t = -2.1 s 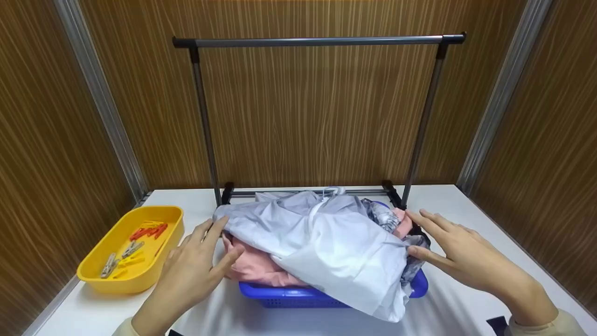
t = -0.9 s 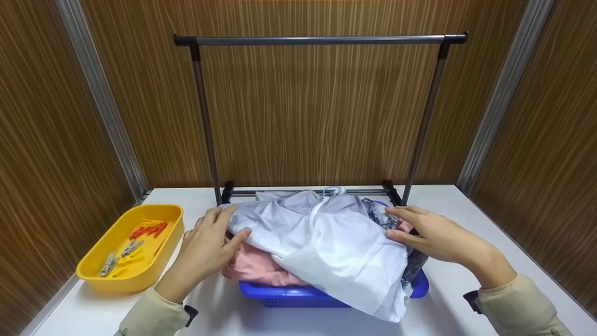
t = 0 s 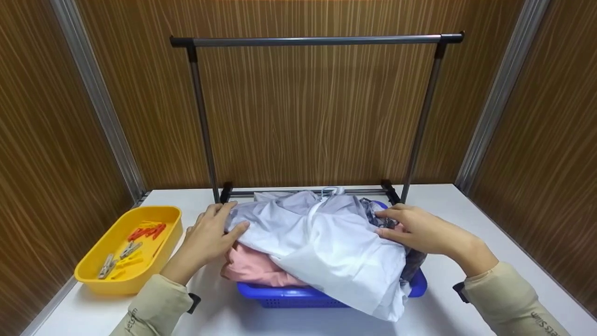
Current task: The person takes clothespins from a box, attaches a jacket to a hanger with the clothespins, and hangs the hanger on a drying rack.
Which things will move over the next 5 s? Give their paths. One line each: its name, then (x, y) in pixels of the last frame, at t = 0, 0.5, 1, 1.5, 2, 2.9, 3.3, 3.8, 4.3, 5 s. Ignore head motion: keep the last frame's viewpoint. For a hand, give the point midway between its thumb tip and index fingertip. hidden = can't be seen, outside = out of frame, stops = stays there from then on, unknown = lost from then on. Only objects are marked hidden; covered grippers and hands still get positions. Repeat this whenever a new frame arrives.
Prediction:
light blue hanger: (329, 190) (329, 190) (329, 190) (329, 190) (329, 189) (324, 181) (323, 180) (321, 177) (313, 176) (308, 173)
left hand: (246, 210) (247, 211) (247, 214) (246, 214) (244, 212) (233, 199) (227, 195) (228, 198) (232, 207) (231, 215)

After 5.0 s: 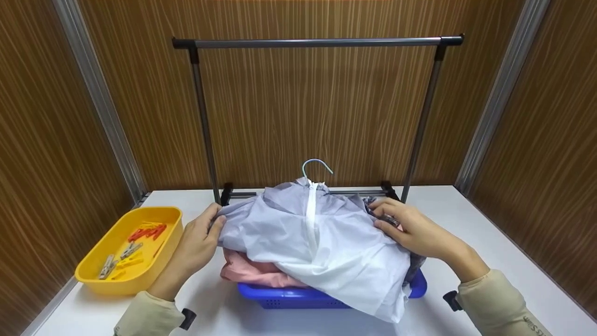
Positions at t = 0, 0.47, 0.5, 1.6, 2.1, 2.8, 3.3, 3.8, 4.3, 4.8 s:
light blue hanger: (309, 175) (307, 172) (307, 172) (309, 163) (309, 161) (309, 158) (310, 154) (309, 152) (305, 156) (302, 162)
right hand: (377, 222) (380, 218) (380, 218) (383, 229) (387, 228) (399, 232) (401, 221) stops

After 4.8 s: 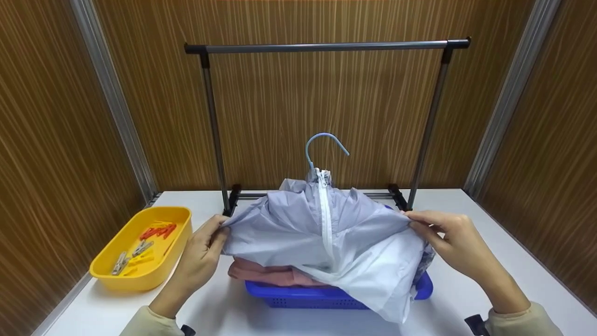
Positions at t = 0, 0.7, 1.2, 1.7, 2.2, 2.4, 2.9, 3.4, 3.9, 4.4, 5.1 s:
left hand: (238, 226) (231, 226) (242, 226) (245, 231) (246, 234) (247, 233) (248, 233) (248, 233) (248, 232) (243, 231) (224, 237)
right hand: (412, 219) (415, 218) (413, 218) (410, 219) (410, 218) (409, 221) (405, 227) (386, 204) (366, 212) stops

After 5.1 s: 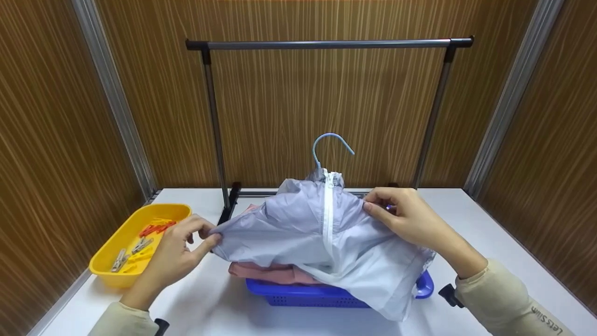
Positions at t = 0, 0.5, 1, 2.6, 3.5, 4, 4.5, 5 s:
gray clothespin: (119, 260) (119, 260) hidden hidden hidden hidden hidden (135, 247)
left hand: (224, 236) (201, 218) (176, 209) (139, 224) (150, 248) (139, 252) unknown

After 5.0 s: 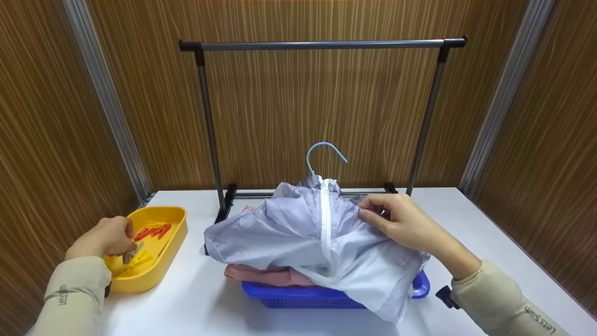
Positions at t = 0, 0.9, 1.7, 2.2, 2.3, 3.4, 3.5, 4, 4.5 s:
light blue hanger: (311, 170) (311, 170) (312, 168) (311, 168) (312, 168) (316, 157) stops
gray clothespin: (130, 252) (161, 230) (195, 222) (203, 216) (208, 215) (246, 198) (246, 197) (251, 196) (256, 196)
left hand: (140, 243) (167, 231) (197, 221) (202, 214) (207, 213) (244, 195) (245, 194) (251, 191) (256, 191)
right hand: (363, 215) (362, 215) (363, 212) (362, 211) (362, 211) (365, 204) stops

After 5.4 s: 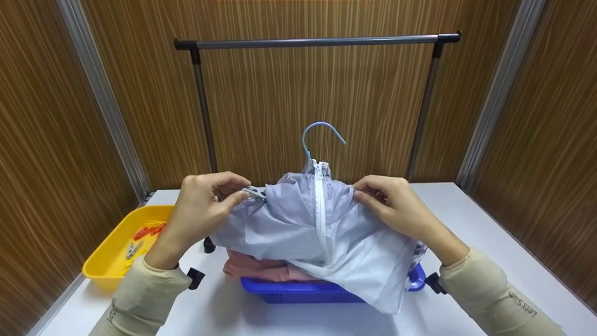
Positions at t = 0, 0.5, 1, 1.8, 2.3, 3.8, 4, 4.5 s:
left hand: (255, 189) (259, 188) (265, 189) (267, 185) (276, 205) (293, 262) (286, 254) (262, 231)

